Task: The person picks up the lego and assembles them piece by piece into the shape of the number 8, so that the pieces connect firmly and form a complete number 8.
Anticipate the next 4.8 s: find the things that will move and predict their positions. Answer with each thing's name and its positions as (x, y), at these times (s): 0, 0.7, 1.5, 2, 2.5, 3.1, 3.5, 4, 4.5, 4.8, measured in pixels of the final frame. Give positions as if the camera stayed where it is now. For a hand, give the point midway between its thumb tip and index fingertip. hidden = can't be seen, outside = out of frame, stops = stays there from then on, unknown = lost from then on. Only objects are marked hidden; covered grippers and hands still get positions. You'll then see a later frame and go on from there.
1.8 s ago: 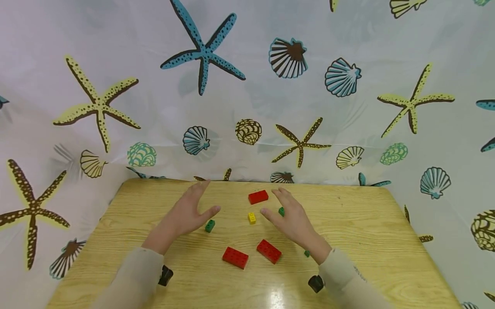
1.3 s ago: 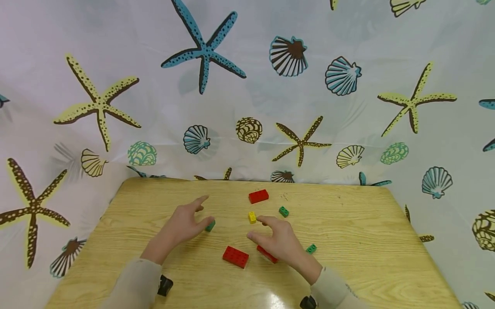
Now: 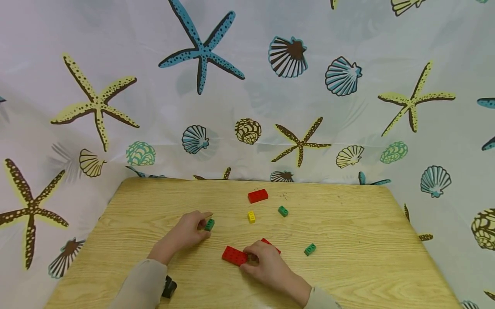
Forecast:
small green lego brick: (210, 225) (212, 231) (219, 246) (222, 253) stops
left hand: (204, 216) (205, 224) (212, 238) (216, 245) stops

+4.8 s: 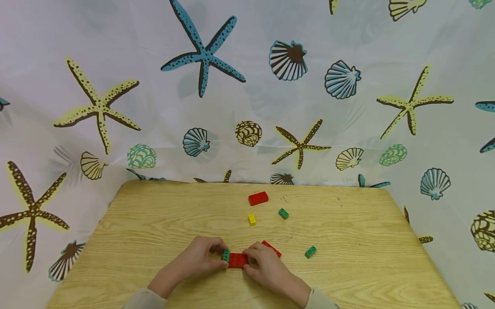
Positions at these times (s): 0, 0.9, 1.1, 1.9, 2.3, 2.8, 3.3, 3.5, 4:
right hand: (230, 249) (231, 249) (230, 249) (248, 240) (267, 235) (281, 235) (287, 237) (288, 238) (291, 241)

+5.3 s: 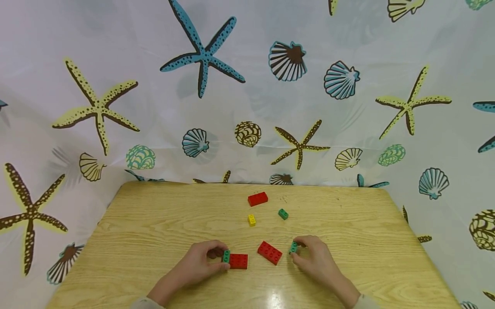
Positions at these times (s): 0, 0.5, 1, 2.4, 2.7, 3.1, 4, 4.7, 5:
small green lego brick: (294, 247) (281, 249) (273, 248) (245, 259) stops
right hand: (275, 239) (265, 240) (257, 239) (232, 248) stops

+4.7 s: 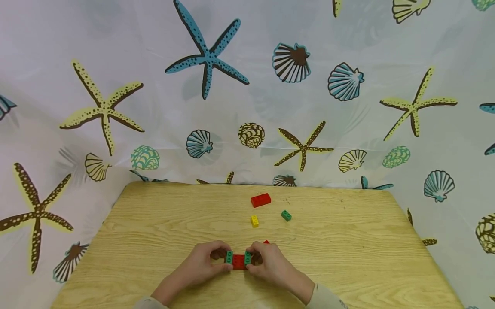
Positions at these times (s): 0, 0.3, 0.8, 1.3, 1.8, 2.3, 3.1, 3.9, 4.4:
red lego brick: (266, 243) (266, 243) (266, 243) (266, 243) (266, 243) (266, 243) (266, 243) (273, 252) (273, 252)
right hand: (233, 250) (233, 250) (234, 250) (235, 248) (253, 241) (261, 241) (261, 244) stops

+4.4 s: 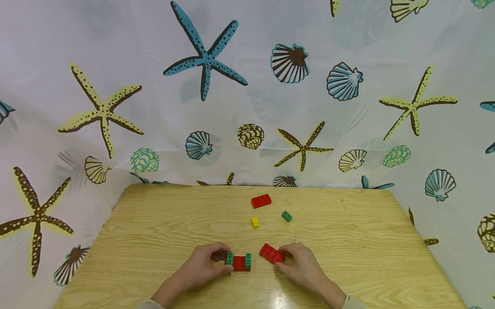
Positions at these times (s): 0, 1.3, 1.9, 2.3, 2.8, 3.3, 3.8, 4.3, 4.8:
red lego brick: (271, 254) (265, 252) (262, 250) (254, 252) (244, 255) (238, 258) stops
right hand: (260, 247) (257, 244) (254, 243) (246, 243) (237, 246) (233, 247) stops

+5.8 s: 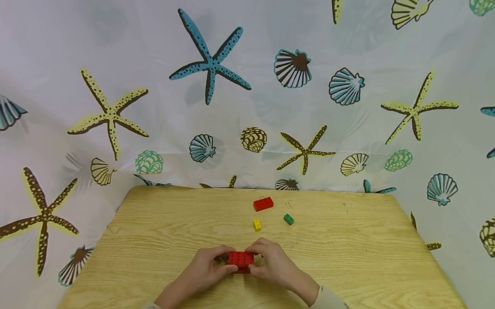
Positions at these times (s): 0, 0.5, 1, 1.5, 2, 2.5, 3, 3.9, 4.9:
right hand: (234, 248) (234, 249) (234, 249) (254, 237) (271, 219) (276, 214) (274, 211) (271, 211) (269, 215)

